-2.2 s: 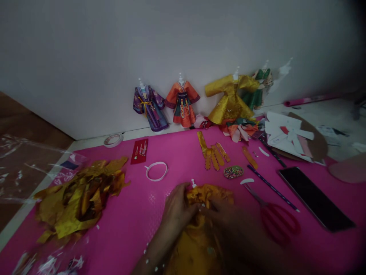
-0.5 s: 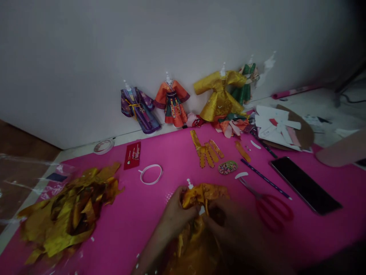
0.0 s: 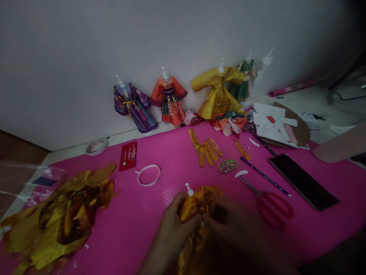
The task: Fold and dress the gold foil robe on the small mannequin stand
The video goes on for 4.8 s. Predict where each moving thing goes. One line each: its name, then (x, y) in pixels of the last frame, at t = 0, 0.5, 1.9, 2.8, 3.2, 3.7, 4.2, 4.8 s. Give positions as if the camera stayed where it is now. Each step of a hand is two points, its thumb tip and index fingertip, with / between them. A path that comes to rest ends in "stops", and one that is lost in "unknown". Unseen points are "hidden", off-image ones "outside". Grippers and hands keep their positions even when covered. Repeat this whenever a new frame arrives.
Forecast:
left hand: (200, 216)/(196, 202) (202, 215)/(196, 202) (208, 218)/(199, 198) (200, 223)/(199, 201) (202, 219)/(199, 200) (199, 227)/(199, 203) (202, 224)/(198, 202) (202, 222)/(199, 202)

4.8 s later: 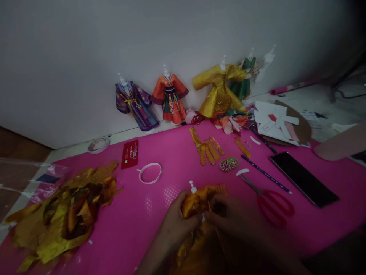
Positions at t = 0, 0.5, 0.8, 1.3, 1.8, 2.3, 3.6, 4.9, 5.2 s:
right hand: (206, 214)/(212, 216) (206, 214)/(213, 215) (206, 215)/(213, 215) (206, 215)/(213, 216) (206, 215)/(212, 216) (205, 216)/(212, 216) (206, 216)/(212, 216) (212, 217)/(212, 219) (213, 219)/(212, 227)

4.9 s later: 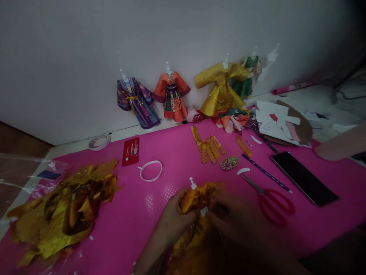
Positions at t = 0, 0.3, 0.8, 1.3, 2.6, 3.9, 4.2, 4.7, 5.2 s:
small white mannequin in orange-gold robe: (197, 228) (198, 228) (198, 231) (198, 231) (198, 229) (203, 226) (206, 228) (215, 241) (191, 230)
small white tape backing piece: (204, 212) (203, 212) (204, 214) (203, 214) (203, 211) (207, 215) (210, 221) hidden hidden
left hand: (198, 215)/(198, 198) (200, 214)/(199, 200) (199, 215)/(200, 201) (198, 215)/(198, 203) (197, 214)/(199, 201) (199, 217)/(199, 202) (204, 225)/(202, 207) (213, 248)/(207, 227) (175, 239)/(168, 211)
right hand: (213, 215)/(213, 217) (214, 217)/(213, 224) (215, 218)/(213, 224) (209, 209)/(206, 216) (214, 216)/(211, 222) (216, 222)/(212, 224) (216, 227)/(213, 232) (230, 265)/outside (215, 237)/(209, 254)

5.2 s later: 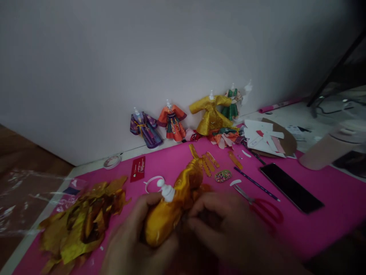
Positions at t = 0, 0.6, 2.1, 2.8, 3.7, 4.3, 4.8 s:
small white mannequin in orange-gold robe: (178, 215) (183, 202) stops
left hand: (168, 220)/(164, 203) (176, 207)/(176, 189) (176, 205)/(177, 189) stops
right hand: (195, 222)/(189, 229) (191, 205)/(186, 210) (195, 202)/(191, 211) (195, 200)/(192, 206) stops

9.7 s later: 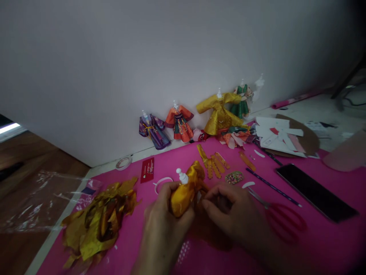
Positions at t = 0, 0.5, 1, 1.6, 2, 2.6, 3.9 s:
small white tape backing piece: (199, 196) (200, 198) (207, 201) hidden hidden hidden hidden
left hand: (188, 202)/(184, 189) (189, 201)/(185, 189) (185, 204)/(183, 189) (178, 206)/(175, 191) (181, 205)/(179, 190) (181, 201)/(179, 189) (188, 198)/(186, 186)
right hand: (208, 201)/(207, 207) (209, 204)/(206, 209) (219, 206)/(215, 211) (242, 199)/(241, 202) (213, 191)/(204, 186) (205, 183)/(207, 189) (210, 200)/(205, 203)

